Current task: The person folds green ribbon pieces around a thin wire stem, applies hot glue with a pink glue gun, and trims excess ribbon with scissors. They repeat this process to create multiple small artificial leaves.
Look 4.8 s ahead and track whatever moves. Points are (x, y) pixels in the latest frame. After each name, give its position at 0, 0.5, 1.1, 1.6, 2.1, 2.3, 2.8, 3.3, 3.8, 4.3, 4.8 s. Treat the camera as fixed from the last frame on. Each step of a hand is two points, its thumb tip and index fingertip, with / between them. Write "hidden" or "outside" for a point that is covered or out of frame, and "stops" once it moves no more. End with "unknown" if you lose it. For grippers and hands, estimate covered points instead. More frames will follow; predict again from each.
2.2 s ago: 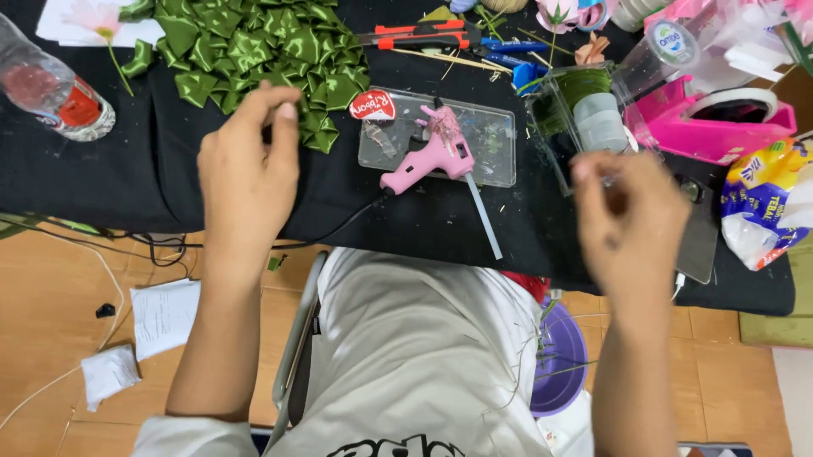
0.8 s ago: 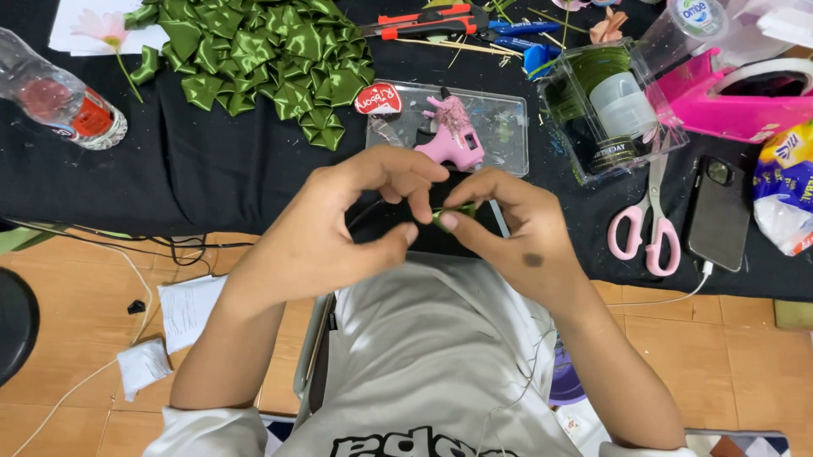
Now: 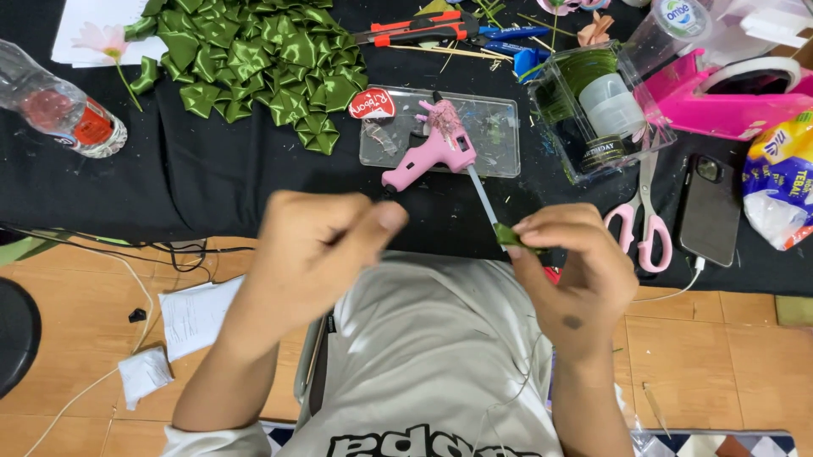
pink hot glue gun: (437, 149) (437, 149) (437, 149) (445, 133) (398, 99) (416, 173) (476, 267) (483, 262) (487, 268) (493, 265) (470, 141)
folded green ribbon leaf: (511, 236) (458, 221) hidden hidden hidden hidden hidden hidden hidden hidden hidden
green ribbon piece: hidden hidden hidden hidden (615, 87) (610, 178) (576, 261) (575, 254) (578, 247) (575, 248) (570, 250)
left hand: (394, 212)/(357, 269) (437, 224)/(437, 229) (293, 89)/(301, 93) (441, 165)/(439, 119) (381, 112)/(396, 119) (417, 203)/(414, 183) (473, 293)/(467, 250) (480, 285)/(472, 242) (482, 289)/(474, 247) (487, 285)/(478, 245) (444, 168)/(454, 136)
right hand: (510, 238)/(528, 239) (496, 268)/(517, 279) (652, 250)/(631, 295) (578, 91)/(586, 63) (621, 98)/(698, 60) (609, 196)/(653, 191) (563, 267)/(581, 236) (561, 264)/(579, 226) (563, 264)/(588, 223) (560, 263)/(582, 221) (567, 266)/(594, 233)

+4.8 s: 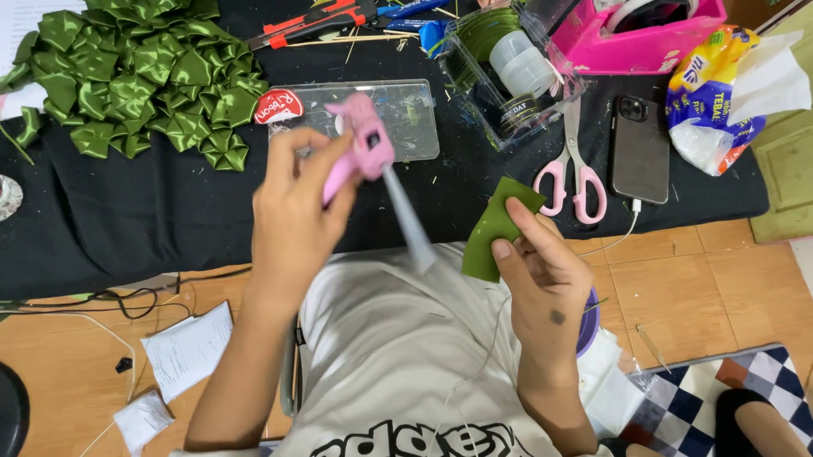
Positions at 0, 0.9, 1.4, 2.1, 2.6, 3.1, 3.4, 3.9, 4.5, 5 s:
green ribbon piece: (499, 230) (506, 217) (508, 215) (489, 217) (480, 215) (481, 215) (478, 216) (475, 218) (478, 221) (483, 218)
left hand: (351, 174)/(348, 141) (476, 251)/(468, 247) (476, 246)/(464, 252) (460, 257)/(463, 259) (459, 250)/(450, 249) (460, 252)/(455, 238) (455, 250)/(454, 242) (451, 252)/(428, 225) (456, 248)/(432, 207) (430, 228)/(427, 210)
right hand: (501, 246)/(518, 208) (499, 249)/(527, 202) (484, 245)/(521, 203) (475, 244)/(500, 194) (466, 244)/(489, 198) (466, 245)/(487, 199) (462, 246)/(484, 198) (467, 251)/(488, 200) (463, 258)/(488, 202) (471, 249)/(499, 194)

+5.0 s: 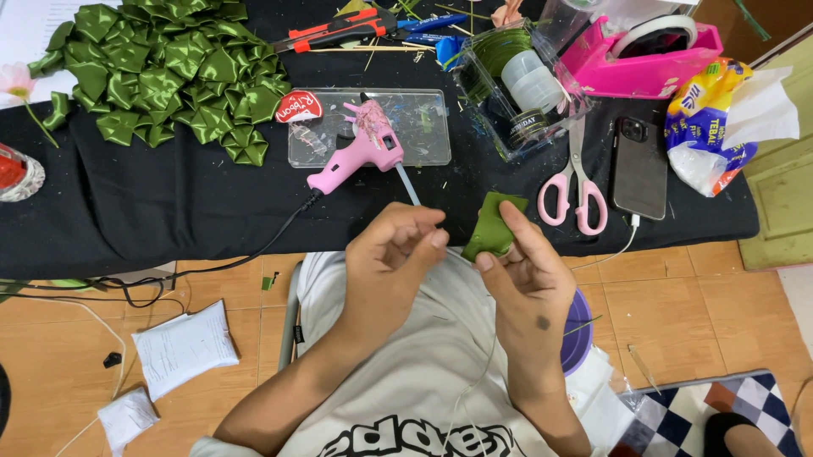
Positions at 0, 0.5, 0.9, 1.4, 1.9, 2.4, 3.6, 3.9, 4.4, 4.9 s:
green ribbon piece: (493, 227) (497, 222) (496, 222) (508, 234) (503, 235) (444, 254) (462, 241) (451, 247) (454, 261) (459, 266)
left hand: (444, 234)/(441, 216) (476, 246)/(475, 235) (474, 245)/(475, 239) (391, 207)/(420, 256) (462, 247)/(462, 246) (411, 231)/(418, 224) (463, 256)/(450, 208) (447, 254)/(437, 216) (453, 273)/(450, 232) (452, 277)/(456, 239)
right hand: (480, 256)/(509, 205) (478, 251)/(513, 204) (478, 252)/(516, 205) (512, 271)/(533, 207) (493, 258)/(522, 226) (478, 265)/(472, 267) (482, 256)/(504, 262) (480, 287)/(482, 264) (468, 284)/(476, 278) (471, 284)/(493, 283)

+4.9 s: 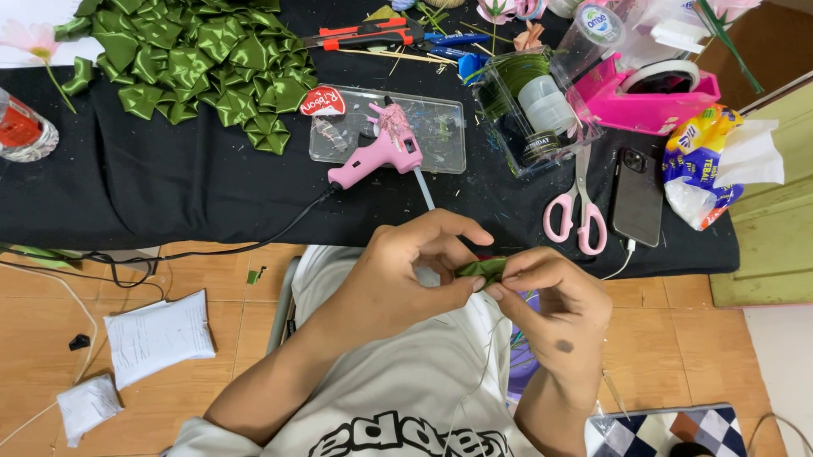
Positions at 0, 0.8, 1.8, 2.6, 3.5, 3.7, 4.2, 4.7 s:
pink-handled scissors: (579, 188) (579, 188) (579, 188) (578, 188) (569, 262) (514, 292) (500, 293) (507, 278)
green ribbon piece: (483, 270) (475, 262) (479, 266) (456, 239) (408, 210) (417, 213) (419, 216) (415, 210)
left hand: (478, 280)/(487, 243) (483, 272)/(488, 230) (490, 279)/(494, 228) (463, 247)/(458, 208) (423, 218)/(403, 177) (432, 221)/(412, 183) (436, 226)/(414, 184) (430, 219)/(413, 184)
right hand: (489, 290)/(512, 290) (488, 286)/(530, 283) (506, 267)/(505, 257) (570, 225)/(592, 211) (567, 317)/(567, 262) (522, 348)/(523, 286) (505, 326)/(495, 294) (507, 323)/(509, 276)

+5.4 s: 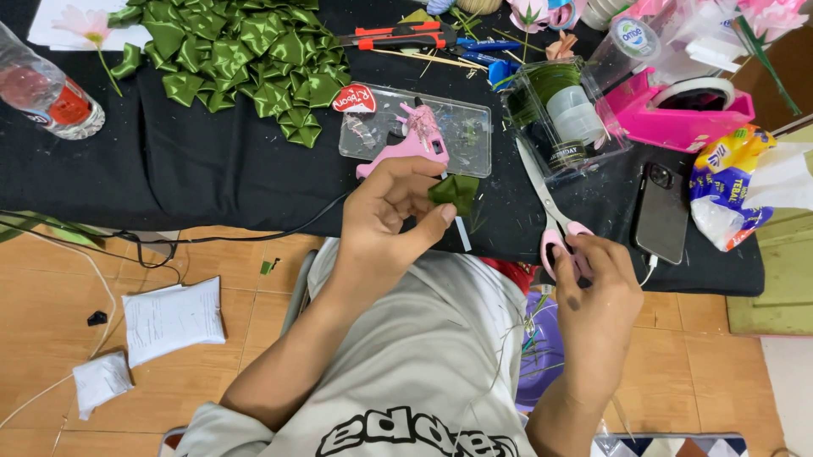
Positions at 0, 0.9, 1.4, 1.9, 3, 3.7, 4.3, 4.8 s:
pink hot glue gun: (412, 146) (412, 146) (412, 146) (412, 146) (412, 146) (412, 146) (415, 124) (397, 121)
green ribbon piece: (455, 194) (489, 272) (445, 307) (453, 306) hidden hidden hidden hidden
green ribbon piece: hidden hidden hidden hidden hidden hidden (584, 64) (529, 181)
left hand: (453, 212)/(441, 174) (486, 249)/(492, 235) (464, 263)/(474, 260) (467, 251)/(459, 290) (262, 33)/(267, 56) (340, 107)/(326, 139) (410, 147)/(412, 105) (388, 148)/(407, 144)
right hand: (564, 248)/(567, 241) (501, 262)/(495, 255) (473, 295)/(470, 277) (451, 319)/(458, 297) (621, 281)/(609, 293) (559, 112)/(571, 84) (595, 60)/(613, 40) (535, 188)/(549, 150)

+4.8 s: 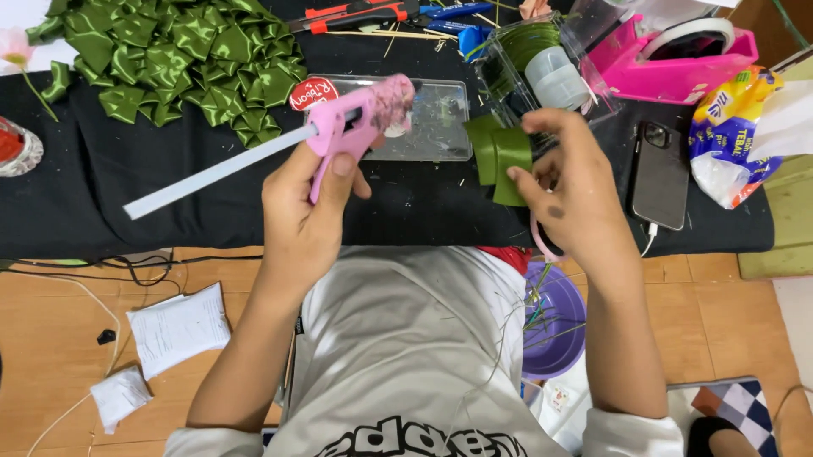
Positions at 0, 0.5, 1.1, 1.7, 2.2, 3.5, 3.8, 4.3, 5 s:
pink hot glue gun: (351, 123) (432, 229) (446, 224) (448, 231) (449, 234) (398, 158) stops
green ribbon piece: (511, 165) (533, 219) (533, 213) (542, 202) (538, 208) (509, 211) (498, 217) (500, 216) (504, 221)
curled green ribbon piece: (481, 147) (502, 137) stops
left hand: (342, 157)/(368, 145) (432, 258)/(417, 273) (438, 251)/(441, 241) (437, 255)/(437, 229) (442, 255)/(440, 219) (461, 248)/(461, 243) (473, 244)/(482, 239) (478, 250)/(464, 254) (479, 277)/(479, 238)
right hand: (518, 172)/(528, 129) (527, 224)/(539, 206) (508, 233)/(535, 191) (514, 227)/(549, 177) (515, 230)/(550, 179) (517, 237)/(545, 193) (497, 245)/(525, 198) (484, 245)/(514, 198) (491, 243)/(522, 192)

